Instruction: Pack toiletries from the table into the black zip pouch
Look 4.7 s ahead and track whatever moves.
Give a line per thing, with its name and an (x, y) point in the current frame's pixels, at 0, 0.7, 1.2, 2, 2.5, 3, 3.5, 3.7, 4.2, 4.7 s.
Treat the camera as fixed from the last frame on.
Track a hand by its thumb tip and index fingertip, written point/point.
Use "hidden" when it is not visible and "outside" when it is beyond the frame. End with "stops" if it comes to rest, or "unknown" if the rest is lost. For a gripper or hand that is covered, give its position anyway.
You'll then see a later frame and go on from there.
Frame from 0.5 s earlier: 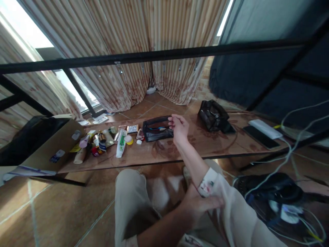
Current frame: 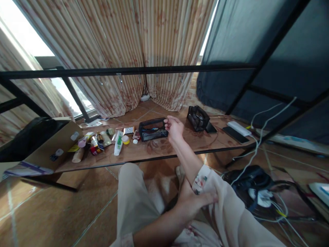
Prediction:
left hand: (221, 200)/(207, 180) (238, 228)/(232, 209) (223, 216)/(234, 225) (215, 201)/(231, 210) (212, 207)/(221, 213) (184, 190)/(186, 189) (152, 181)/(152, 180) (132, 173)/(132, 168) (92, 170)/(91, 173) unknown
right hand: (169, 118)/(168, 116) (175, 124)/(173, 122) (172, 141)/(172, 142) (170, 143)/(172, 142) (182, 151)/(182, 154) (189, 155)/(189, 156) (184, 154)/(184, 156) (175, 153)/(174, 152) (176, 157)/(176, 155) (175, 157)/(176, 156)

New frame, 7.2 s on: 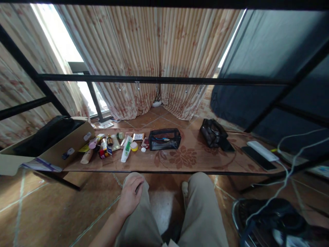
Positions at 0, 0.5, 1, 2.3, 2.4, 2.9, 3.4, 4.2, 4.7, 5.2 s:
black mesh zip pouch: (164, 139) (164, 139) (164, 139) (172, 142) (170, 142) (166, 142) stops
left hand: (142, 185)/(146, 182) (143, 185)/(146, 182) (146, 166)/(147, 158) (161, 162)/(162, 159) (161, 161)/(160, 156) (166, 162)/(160, 152) (162, 159)/(161, 153) (163, 162)/(160, 152) (167, 160)/(160, 151) (165, 160)/(160, 151)

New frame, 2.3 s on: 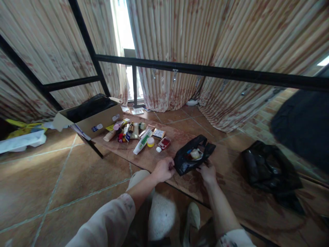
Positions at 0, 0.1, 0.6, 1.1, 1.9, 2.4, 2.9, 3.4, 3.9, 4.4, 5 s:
black mesh zip pouch: (194, 154) (193, 153) (186, 152) stops
left hand: (173, 171)/(174, 168) (173, 170)/(173, 163) (179, 174)/(176, 158) (175, 168)/(177, 160) (175, 172)/(176, 158) (180, 171)/(176, 157) (179, 170)/(175, 157) stops

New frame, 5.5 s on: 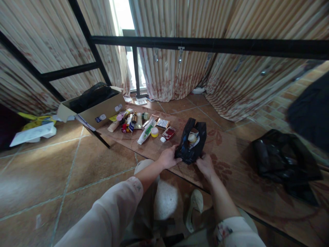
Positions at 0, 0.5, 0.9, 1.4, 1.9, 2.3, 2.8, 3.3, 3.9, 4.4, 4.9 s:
right hand: (195, 155)/(192, 152) (195, 155)/(192, 153) (195, 155)/(192, 153) (195, 155)/(192, 155) (195, 155)/(192, 153) (195, 156)/(192, 154) (195, 156)/(192, 153) (195, 155)/(193, 153) (195, 156)/(193, 154) (192, 166)/(191, 167) (187, 162)/(192, 165)

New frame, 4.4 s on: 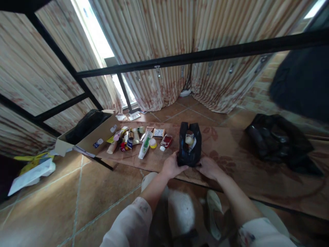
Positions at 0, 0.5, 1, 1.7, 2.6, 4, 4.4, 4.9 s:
left hand: (188, 168)/(181, 153) (186, 162)/(182, 156) (181, 162)/(180, 153) (179, 162)/(180, 154) (177, 165)/(180, 159) (179, 162)/(178, 155) (181, 161)/(175, 158) (178, 159)/(175, 160)
right hand: (196, 168)/(197, 169) (191, 165)/(197, 167) (192, 165)/(196, 166) (191, 165)/(195, 166) (191, 166)/(196, 166) (186, 162)/(194, 167) (183, 161)/(191, 165) (184, 160)/(190, 166)

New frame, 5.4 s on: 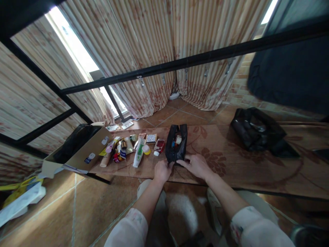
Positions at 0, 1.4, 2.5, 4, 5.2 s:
right hand: (178, 160)/(185, 166) (180, 158)/(186, 166) (180, 164)/(187, 169) (180, 159)/(188, 169) (183, 166)/(188, 164)

